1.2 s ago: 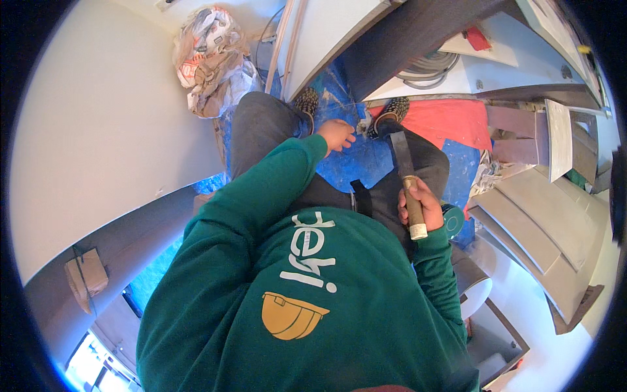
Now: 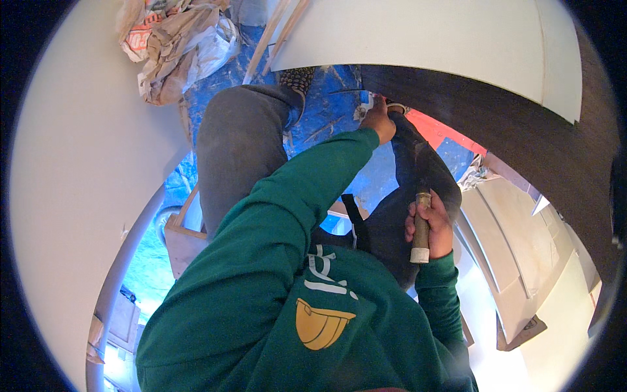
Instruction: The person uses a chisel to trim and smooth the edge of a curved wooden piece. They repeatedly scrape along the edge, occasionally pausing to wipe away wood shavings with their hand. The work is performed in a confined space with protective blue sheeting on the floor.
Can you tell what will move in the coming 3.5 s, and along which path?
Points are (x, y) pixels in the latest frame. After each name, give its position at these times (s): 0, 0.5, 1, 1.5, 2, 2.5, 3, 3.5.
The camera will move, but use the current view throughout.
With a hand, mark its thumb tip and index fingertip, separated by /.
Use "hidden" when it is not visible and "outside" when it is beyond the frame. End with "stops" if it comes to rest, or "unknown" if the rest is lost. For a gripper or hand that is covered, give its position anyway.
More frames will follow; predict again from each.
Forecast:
wooden-handled chisel: (423, 201) (425, 221) (418, 225) (422, 218) (420, 216) (422, 202) (439, 179) (438, 170)
left hand: (389, 120)/(381, 98) (408, 128)/(405, 143) (388, 134)/(384, 140) (386, 113)/(378, 78) (388, 125)/(377, 110) (431, 170)/(405, 141) (443, 159)/(423, 132) (440, 155)/(445, 151)
right hand: (423, 207)/(421, 188) (429, 225)/(422, 210) (423, 230)/(415, 214) (425, 223)/(419, 209) (423, 222)/(417, 199) (423, 209)/(418, 180) (445, 175)/(433, 160) (443, 158)/(429, 151)

